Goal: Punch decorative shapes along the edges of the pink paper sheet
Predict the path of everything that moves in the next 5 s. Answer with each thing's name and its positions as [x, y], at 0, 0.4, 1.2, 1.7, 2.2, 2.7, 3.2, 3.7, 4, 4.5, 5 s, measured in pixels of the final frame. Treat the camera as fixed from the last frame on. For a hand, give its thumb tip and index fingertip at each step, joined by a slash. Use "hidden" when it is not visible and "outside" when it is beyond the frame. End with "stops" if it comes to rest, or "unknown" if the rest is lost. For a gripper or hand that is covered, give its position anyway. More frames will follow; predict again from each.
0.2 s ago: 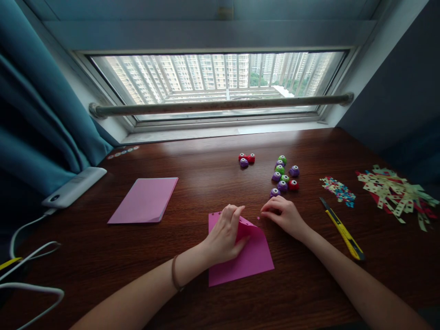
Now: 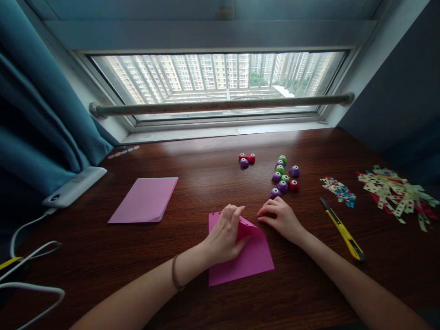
red craft punch: [252, 159] [252, 159] [252, 159] [252, 159] [252, 159] [250, 159] [265, 197] [271, 214] [268, 222] stops
right hand: [259, 217]/[259, 218] [260, 214]/[263, 217] [310, 182]/[313, 183] [349, 176]/[350, 175] [278, 172]/[277, 170] [247, 160]/[249, 158] [267, 201]/[261, 191] [269, 223]/[266, 212] [267, 228]/[265, 221] [267, 227]/[265, 218] [266, 227]/[263, 217]

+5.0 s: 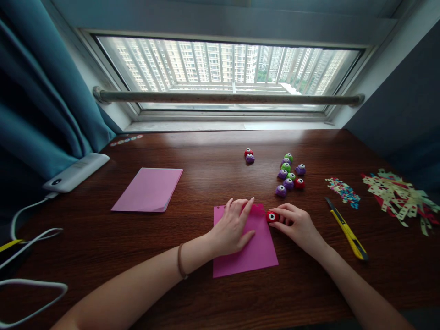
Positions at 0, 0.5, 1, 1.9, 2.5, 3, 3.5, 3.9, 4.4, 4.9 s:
red craft punch: [272, 217] [274, 212] [273, 217] [271, 217] [269, 221] [267, 221] [269, 224] [267, 225] [264, 221] [268, 221]
left hand: [253, 232]/[255, 200] [253, 231]/[255, 200] [253, 231]/[254, 199] [253, 231]/[254, 199] [253, 231]/[255, 200] [254, 231]/[256, 201] [256, 233]/[271, 221] [257, 233]/[269, 218] [254, 230]/[266, 224] [255, 234]/[269, 219]
right hand: [272, 223]/[269, 213] [273, 217]/[271, 212] [274, 221]/[271, 214] [274, 221]/[270, 215] [273, 226]/[266, 217] [270, 226]/[266, 219] [272, 227]/[267, 220] [269, 218]/[267, 199] [264, 219]/[265, 201] [268, 222]/[266, 204]

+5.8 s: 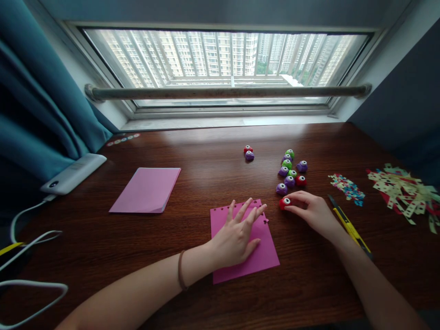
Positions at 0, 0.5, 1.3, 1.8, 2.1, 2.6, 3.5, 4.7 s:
magenta paper sheet with punched edges: [243, 238] [243, 238] [241, 247] [240, 248] [240, 249] [240, 248] [240, 243] [238, 236]
red craft punch: [285, 204] [294, 193] stops
tiny pink paper cutout: [267, 221] [267, 221] hidden hidden [255, 229] [256, 227] hidden hidden
left hand: [256, 238]/[265, 209] [256, 236]/[262, 211] [259, 232]/[252, 238] [256, 225]/[250, 237] [255, 225]/[253, 234] [255, 229]/[254, 236] [255, 229]/[252, 239] [260, 250]/[257, 212]
right hand: [285, 205]/[283, 201] [294, 194]/[296, 187] [261, 230]/[258, 227] [260, 234]/[258, 232] [258, 232]/[257, 225] [257, 229]/[259, 223] [356, 184]/[355, 181] [251, 156]/[246, 151]

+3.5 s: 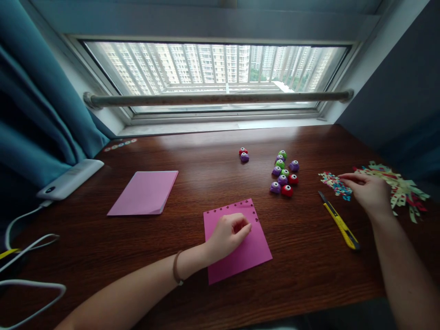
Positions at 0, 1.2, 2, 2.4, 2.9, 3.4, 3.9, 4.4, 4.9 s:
purple craft punch: [244, 158] [243, 158] [257, 196] [268, 219] [265, 221] [261, 225] stops
left hand: [251, 225]/[248, 234] [256, 244]/[253, 209] [258, 242]/[251, 207] unknown
right hand: [343, 180]/[342, 177] [245, 158]/[241, 153] [258, 200]/[255, 193] [271, 222]/[267, 214] [268, 226]/[263, 217] [265, 232]/[261, 219] [265, 231]/[260, 218] [259, 218]/[257, 201] [259, 218]/[256, 202]

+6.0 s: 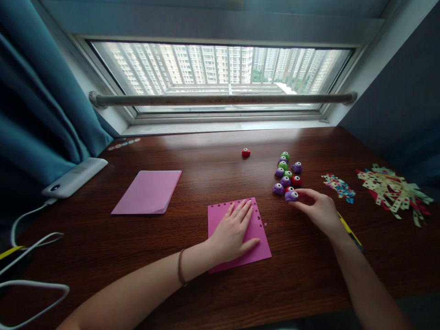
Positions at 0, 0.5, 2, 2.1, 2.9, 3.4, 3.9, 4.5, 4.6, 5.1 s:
red craft punch: [245, 153] [245, 153] [245, 153] [245, 153] [243, 154] [256, 190] [273, 219] stops
right hand: [289, 202]/[291, 193] [287, 201]/[294, 197] [344, 173]/[343, 172] [345, 169]/[344, 168] [246, 157]/[242, 151] [255, 195]/[254, 188] [277, 224]/[270, 217] [274, 226]/[270, 222] stops

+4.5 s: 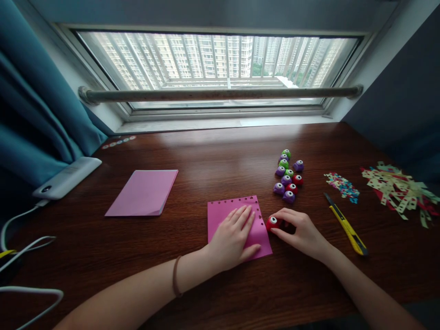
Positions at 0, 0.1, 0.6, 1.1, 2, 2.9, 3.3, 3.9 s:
red craft punch: [273, 222] [273, 221] [273, 223] [274, 222] [266, 228] stops
left hand: [260, 248]/[257, 214] [260, 247]/[256, 214] [260, 247]/[256, 215] [258, 244]/[255, 214] [258, 244]/[254, 211] [260, 245]/[257, 211] [257, 243]/[268, 222] [256, 242]/[268, 223]
right hand: [274, 229]/[270, 224] [273, 229]/[270, 223] [274, 231]/[269, 225] [274, 230]/[270, 225] [272, 235]/[264, 220] [273, 236]/[265, 215] [265, 224]/[261, 205] [264, 223]/[261, 206]

